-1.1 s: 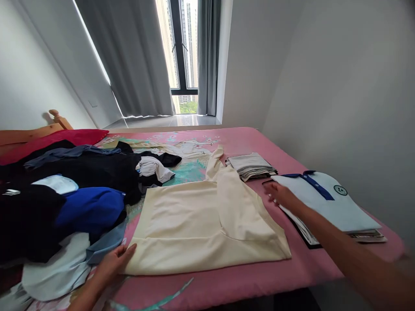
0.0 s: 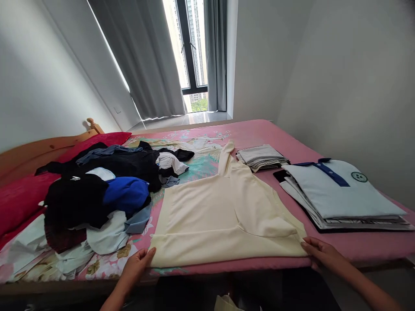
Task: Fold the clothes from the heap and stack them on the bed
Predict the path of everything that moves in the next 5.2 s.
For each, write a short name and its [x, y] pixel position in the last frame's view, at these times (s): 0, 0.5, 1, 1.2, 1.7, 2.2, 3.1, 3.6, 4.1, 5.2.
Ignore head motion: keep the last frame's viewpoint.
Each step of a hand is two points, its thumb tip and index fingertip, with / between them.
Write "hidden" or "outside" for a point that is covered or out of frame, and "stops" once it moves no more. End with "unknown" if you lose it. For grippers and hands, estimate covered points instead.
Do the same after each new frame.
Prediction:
cream long-sleeved sweatshirt: [222, 219] [222, 220] [224, 219] [224, 219] [224, 221] [222, 215] [227, 212] [234, 201] [232, 200] [226, 219]
left hand: [156, 246]/[153, 258] [158, 242]/[154, 254] [159, 242]/[155, 253] [159, 243]/[156, 252] [156, 240]/[151, 246] [209, 259]/[205, 235] [215, 219]/[215, 214] [240, 169]/[239, 173] unknown
right hand: [301, 243]/[301, 248] [300, 242]/[300, 239] [312, 255]/[306, 238] [313, 250]/[305, 242] [318, 248]/[311, 239] [247, 259]/[239, 240] [254, 243]/[243, 225] [247, 229]/[238, 221] [249, 232]/[239, 218] [250, 249]/[241, 238]

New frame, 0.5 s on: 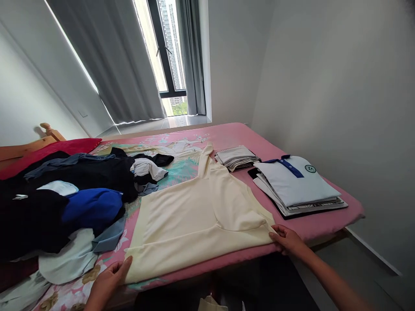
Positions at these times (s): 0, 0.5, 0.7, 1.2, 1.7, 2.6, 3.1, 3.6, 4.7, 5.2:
cream long-sleeved sweatshirt: [201, 223] [203, 222] [203, 221] [202, 224] [201, 218] [205, 215] [212, 202] [210, 202] [205, 221] [205, 223]
left hand: [133, 258]/[128, 273] [134, 258]/[129, 271] [134, 258]/[131, 270] [129, 256]/[125, 264] [188, 265]/[184, 241] [193, 223]/[194, 218] [217, 171]/[217, 175] unknown
right hand: [269, 232]/[270, 230] [279, 242]/[274, 228] [279, 238]/[274, 232] [282, 234]/[276, 228] [225, 257]/[217, 240] [231, 240]/[220, 225] [225, 228]/[216, 221] [226, 230]/[217, 218] [227, 247]/[220, 238] [226, 248]/[220, 235]

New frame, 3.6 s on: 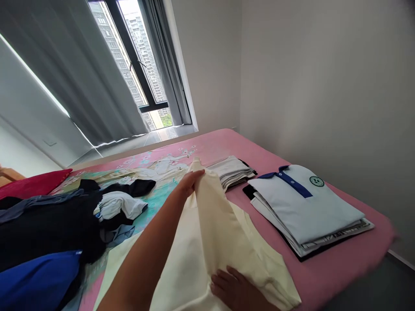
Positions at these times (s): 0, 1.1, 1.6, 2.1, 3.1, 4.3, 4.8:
cream long-sleeved sweatshirt: [198, 257] [191, 299] [193, 300] [195, 295] [182, 290] [191, 291] [187, 292]
right hand: [225, 310]/[209, 290] outside outside outside outside/[214, 292] outside [273, 299]/[262, 278]

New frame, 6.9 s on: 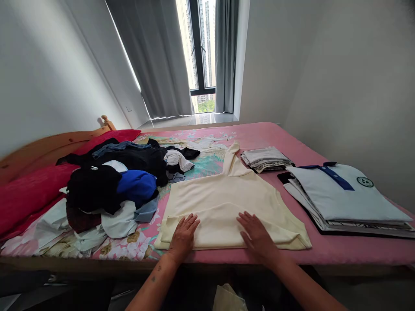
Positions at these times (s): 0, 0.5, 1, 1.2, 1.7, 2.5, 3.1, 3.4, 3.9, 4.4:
cream long-sleeved sweatshirt: [227, 210] [227, 211] [228, 209] [226, 209] [226, 206] [221, 210] [224, 210] [223, 208] [213, 198] [215, 194]
left hand: [191, 230]/[200, 220] [199, 235]/[192, 217] [198, 229]/[190, 214] [198, 229]/[189, 214] [208, 224]/[205, 210] [200, 226]/[194, 212] [200, 227]/[194, 213] [195, 215]/[192, 207] [189, 191]/[188, 183] [188, 191]/[186, 182]
right hand: [243, 231]/[235, 218] [244, 228]/[245, 213] [226, 227]/[225, 212] [225, 227]/[225, 211] [213, 222]/[213, 208] [280, 226]/[274, 216] [256, 232]/[252, 217] [252, 204]/[249, 198] [230, 180]/[228, 174] [231, 157]/[228, 153]

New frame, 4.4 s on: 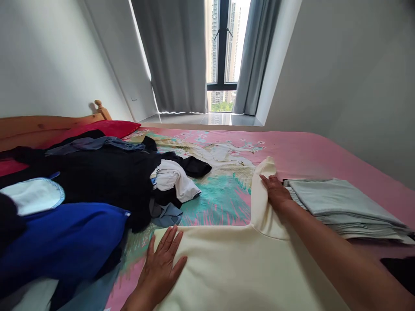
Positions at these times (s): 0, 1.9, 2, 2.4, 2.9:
cream long-sleeved sweatshirt: [240, 276] outside outside hidden hidden
left hand: [184, 256]/[184, 232] outside outside unknown

